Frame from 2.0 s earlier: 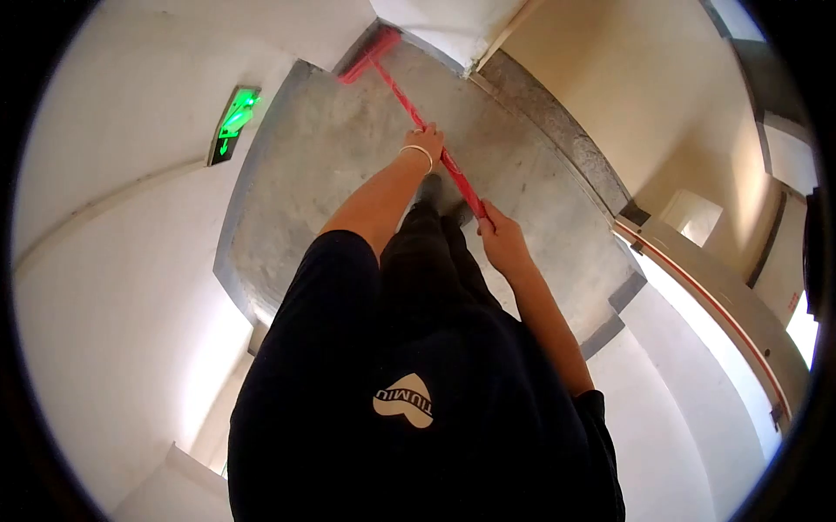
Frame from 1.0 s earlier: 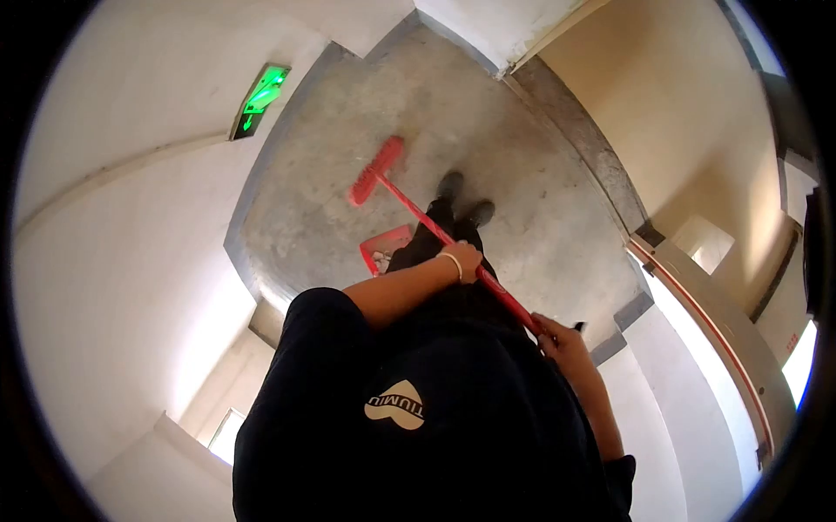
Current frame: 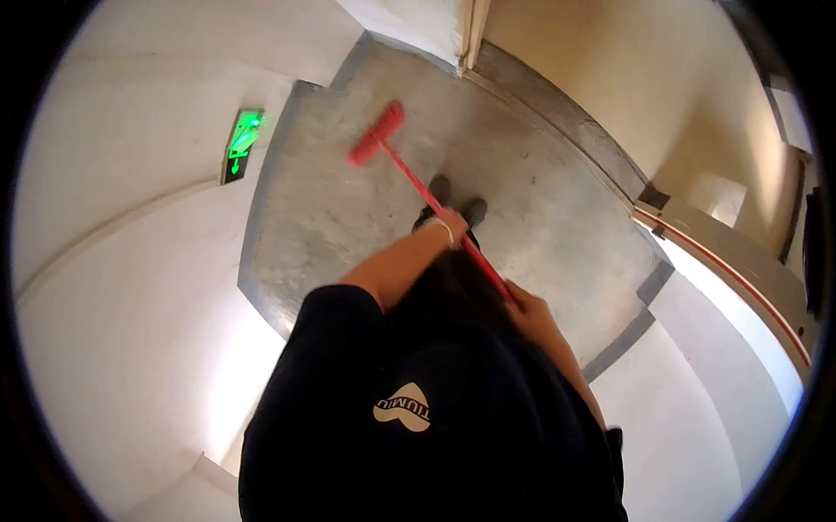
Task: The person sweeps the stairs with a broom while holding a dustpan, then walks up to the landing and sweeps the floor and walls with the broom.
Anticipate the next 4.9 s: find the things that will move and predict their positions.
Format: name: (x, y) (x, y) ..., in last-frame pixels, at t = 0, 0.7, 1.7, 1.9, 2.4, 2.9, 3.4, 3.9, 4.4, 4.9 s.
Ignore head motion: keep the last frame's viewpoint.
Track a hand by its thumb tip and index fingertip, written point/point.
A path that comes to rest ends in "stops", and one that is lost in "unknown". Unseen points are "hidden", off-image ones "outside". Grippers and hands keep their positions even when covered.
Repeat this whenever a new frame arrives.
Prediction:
red broom: (422, 189) (456, 187) (558, 221) (583, 252) (561, 66) (610, 144) (571, 55) (601, 256) (566, 188) (579, 265)
left hand: (456, 243)/(453, 232) (488, 226)/(485, 215) (390, 189)/(380, 182) (339, 220)/(327, 218) (381, 79)/(382, 80) (355, 96)/(352, 99) (378, 71)/(375, 74) (396, 75)/(394, 77) (426, 77)/(419, 79) (430, 126)/(425, 124)
right hand: (508, 302)/(509, 279) (542, 294)/(542, 278) (568, 317)/(563, 322) (578, 370)/(569, 374) (575, 148)/(578, 132) (643, 267)/(642, 249) (591, 131)/(588, 119) (596, 358)/(597, 348) (550, 266)/(554, 258) (534, 360)/(545, 349)

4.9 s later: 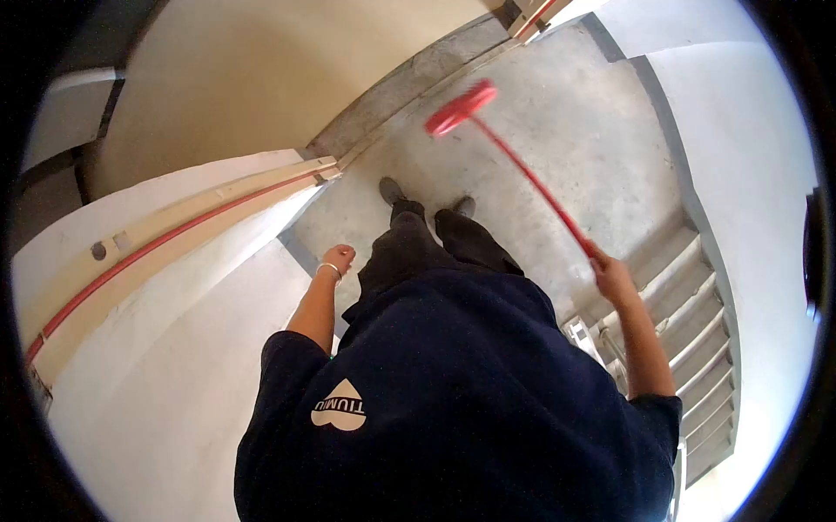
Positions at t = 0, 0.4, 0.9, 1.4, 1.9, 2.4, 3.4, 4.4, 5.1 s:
red broom: (522, 167) (457, 207) (593, 180) (452, 122) (592, 81) (554, 66) (659, 147) (613, 185) (645, 146)
left hand: (352, 251)/(351, 252) (353, 285)/(352, 286) (374, 246)/(371, 245) (469, 161)/(464, 150) (578, 104)/(569, 99) (525, 80)/(515, 73) (634, 149)/(632, 145) (576, 190)/(570, 181) (639, 183)/(639, 175)
right hand: (591, 262)/(590, 242) (512, 225)/(505, 216) (627, 258)/(628, 248) (530, 221)/(510, 194) (667, 133)/(659, 132) (636, 111)/(630, 109) (714, 225)/(707, 220) (685, 231)/(682, 229) (723, 264)/(716, 261)

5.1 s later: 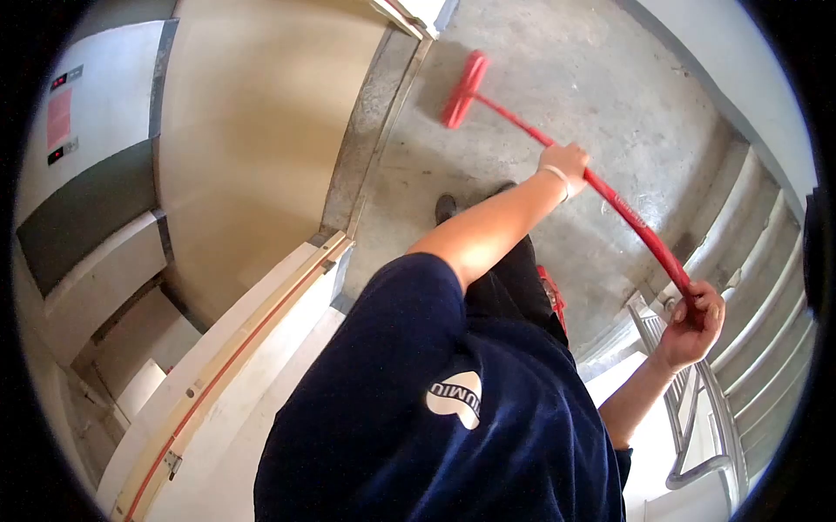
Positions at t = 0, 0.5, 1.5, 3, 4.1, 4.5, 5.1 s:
red broom: (543, 140) (312, 159) (411, 254) (682, 79) outside outside (700, 31)
left hand: (581, 178)/(579, 165) (352, 166)/(340, 156) (425, 253)/(419, 250) (692, 150)/(686, 141) (743, 59)/(746, 50) (613, 8)/(610, 3) (653, 35)/(649, 30)
right hand: (716, 308)/(703, 305) (372, 194)/(367, 192) (451, 265)/(442, 271) (797, 253)/(790, 248) unknown

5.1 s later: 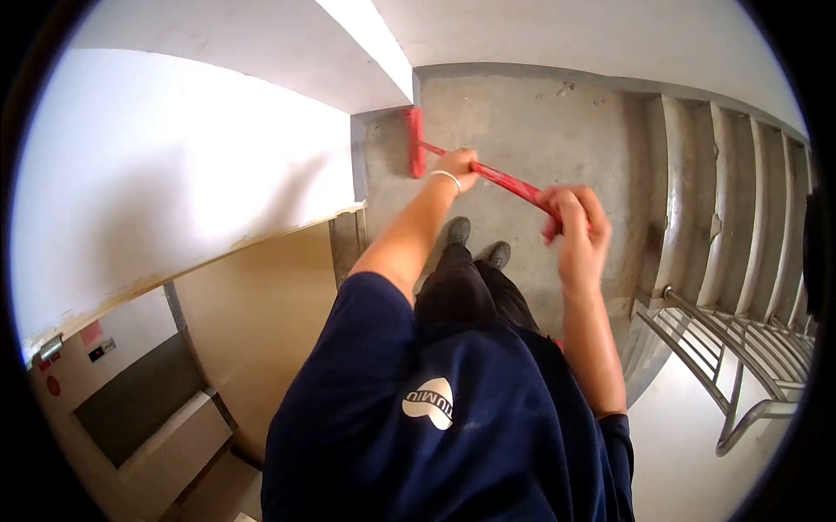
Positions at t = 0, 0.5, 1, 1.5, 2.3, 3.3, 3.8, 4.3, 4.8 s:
red broom: (483, 171) (530, 175) (434, 192) (422, 116) (508, 170) (492, 306) (649, 299) (613, 313) (529, 261)
left hand: (476, 168)/(472, 165) (519, 152)/(506, 154) (446, 187)/(442, 183) (423, 129)/(424, 130) (500, 186)/(497, 185) (473, 296)/(466, 293) (635, 281)/(627, 279) (599, 313)/(601, 310) (558, 273)/(556, 267)
right hand: (568, 195)/(552, 202) (707, 359)/(706, 343) (504, 283)/(512, 257) (491, 84)/(481, 88) (588, 170)/(579, 168) (556, 313)/(553, 311) (686, 364)/(686, 361) (657, 359)/(657, 363) (701, 416)/(690, 409)

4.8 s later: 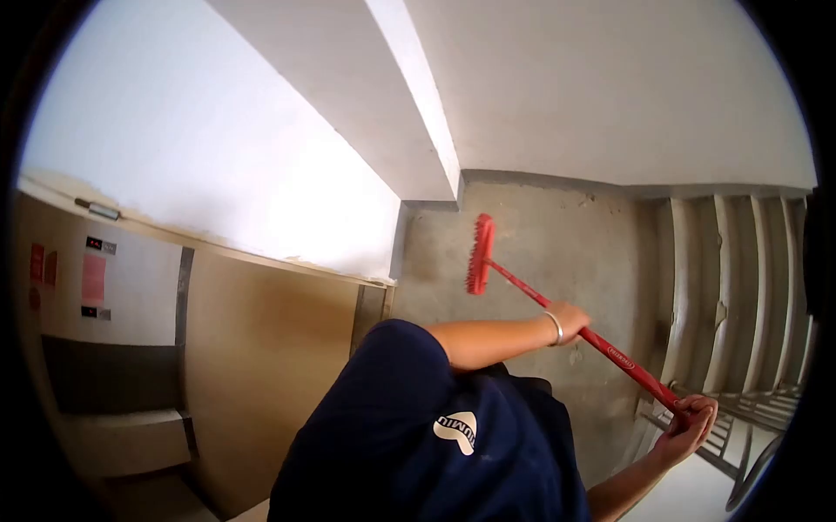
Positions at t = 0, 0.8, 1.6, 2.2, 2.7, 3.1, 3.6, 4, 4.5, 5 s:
red broom: (542, 301) (609, 318) (568, 204) (575, 162) (629, 191) (571, 157) (570, 149) (603, 164) (630, 186) (620, 199)
left hand: (566, 329)/(564, 324) (598, 309)/(597, 300) (537, 215)/(537, 211) (558, 182)/(555, 180) (616, 216)/(613, 212) (551, 178)/(545, 177) (557, 171)/(551, 171) (588, 191)/(583, 190) (614, 212)/(611, 209) (630, 243)/(628, 234)
right hand: (710, 404)/(697, 404) (714, 421)/(709, 412) (632, 199)/(625, 203) (635, 143)/(626, 148) (708, 195)/(697, 199) (622, 132)/(615, 136) (627, 123)/(620, 126) (668, 147)/(660, 150) (692, 177)/(684, 179) (727, 236)/(718, 237)

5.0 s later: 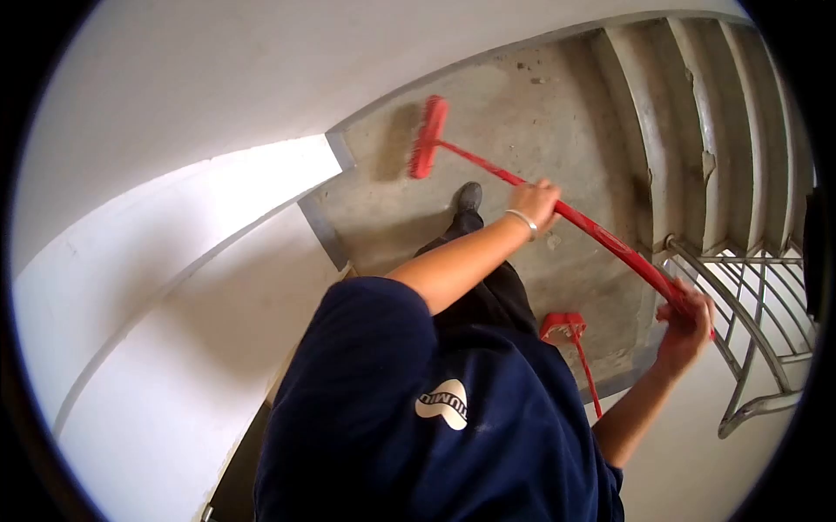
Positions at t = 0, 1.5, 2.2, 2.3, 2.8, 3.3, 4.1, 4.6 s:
red broom: (519, 183) (521, 272) (466, 306) (454, 297) (422, 315) (419, 362) (507, 460) (486, 519)
left hand: (555, 214)/(550, 200) (566, 271)/(562, 264) (507, 326)/(505, 315) (483, 312)/(480, 305) (451, 307)/(456, 298) (431, 327)/(427, 319) (500, 434)/(504, 427) (502, 457)/(509, 455)
right hand: (704, 302)/(689, 297) (660, 406)/(648, 393) (521, 445)/(518, 430) (497, 419)/(496, 407) (462, 422)/(464, 409) (441, 432)/(442, 420) (512, 501)/(511, 496) outside

